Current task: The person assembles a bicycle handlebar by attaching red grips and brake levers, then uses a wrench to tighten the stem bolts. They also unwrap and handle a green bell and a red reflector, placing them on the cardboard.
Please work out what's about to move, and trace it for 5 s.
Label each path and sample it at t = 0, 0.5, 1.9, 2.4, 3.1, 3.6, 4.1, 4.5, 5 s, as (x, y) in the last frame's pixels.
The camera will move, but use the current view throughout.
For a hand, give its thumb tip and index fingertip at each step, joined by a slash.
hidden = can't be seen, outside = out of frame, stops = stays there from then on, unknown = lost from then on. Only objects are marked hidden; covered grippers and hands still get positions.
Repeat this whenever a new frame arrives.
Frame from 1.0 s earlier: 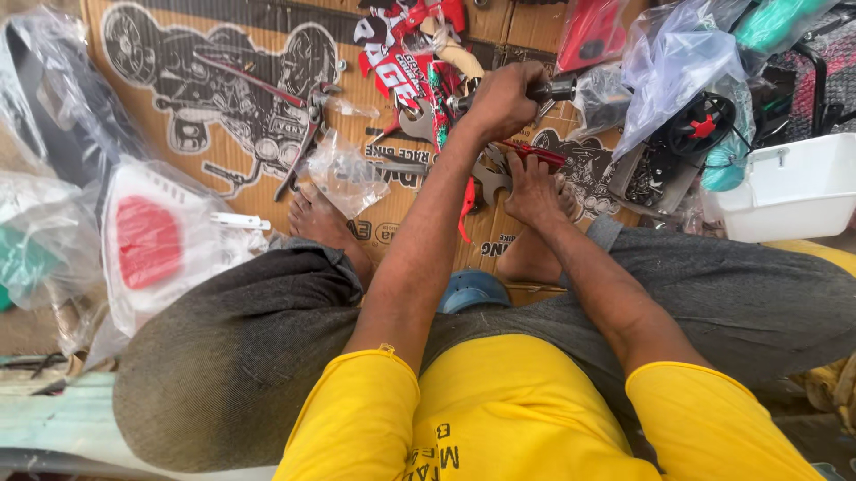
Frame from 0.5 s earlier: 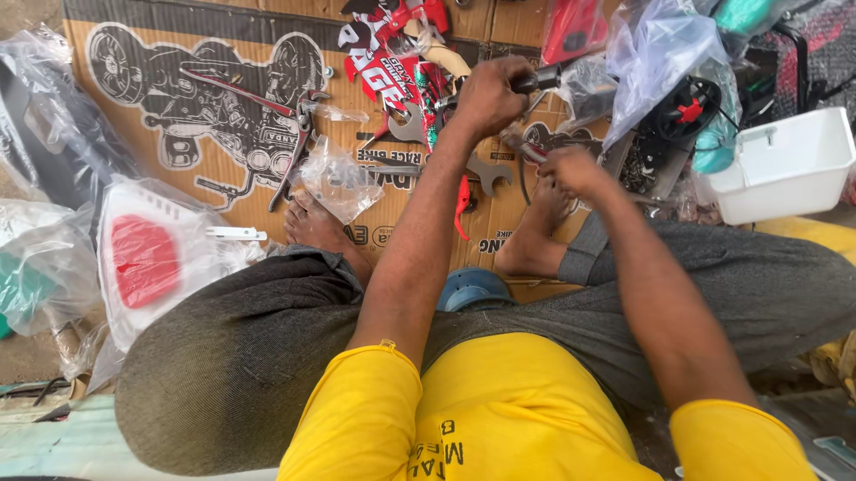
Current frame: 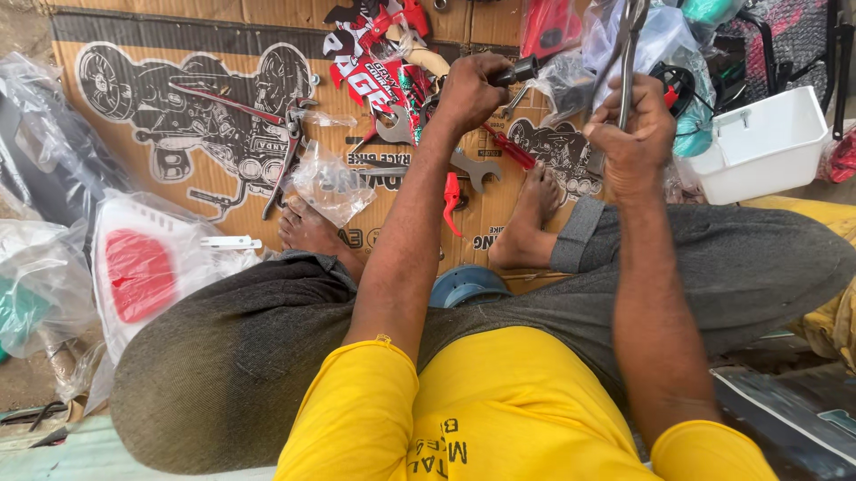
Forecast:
bicycle handlebar with black stem and red brake levers: (448, 88) (452, 85) (438, 84) (430, 85) (428, 80) (420, 89) (432, 103) (439, 110) (449, 111)
metal pliers: (625, 56) (627, 72) (520, 103) (505, 124) (495, 124) (567, 120) (526, 109) (560, 116) (540, 130)
left hand: (507, 91)/(509, 69) (508, 92)/(508, 75) (490, 93)/(493, 79) (487, 68)/(493, 64) (465, 27)/(480, 46) (437, 18)/(467, 36) (393, 24)/(396, 44) (435, 69)/(430, 102) (463, 92)/(443, 103)
right hand: (592, 126)/(609, 105) (605, 121)/(607, 93) (523, 139)/(535, 81) (516, 151)/(543, 91) (494, 176)/(509, 113) (494, 161)/(514, 126) (500, 157)/(541, 96) (525, 147)/(570, 104) (509, 146)/(536, 114)

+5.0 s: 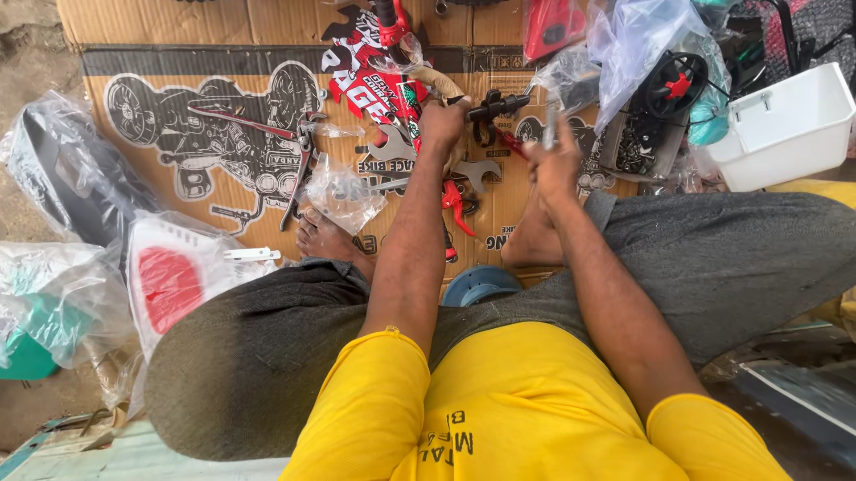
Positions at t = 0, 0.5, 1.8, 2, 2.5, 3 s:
bicycle handlebar with black stem and red brake levers: (457, 114) (427, 109) (315, 57) (319, 60) (316, 70) (311, 65)
metal pliers: (550, 127) (548, 90) (659, 42) (459, 102) (599, 25) (404, 86)
left hand: (470, 94)/(451, 105) (448, 74)/(453, 81) outside outside outside outside
right hand: (519, 145)/(544, 110) (529, 119)/(552, 71) (636, 69)/(559, 81) (541, 107)/(513, 135) (566, 76)/(551, 35) (437, 149)/(439, 80)

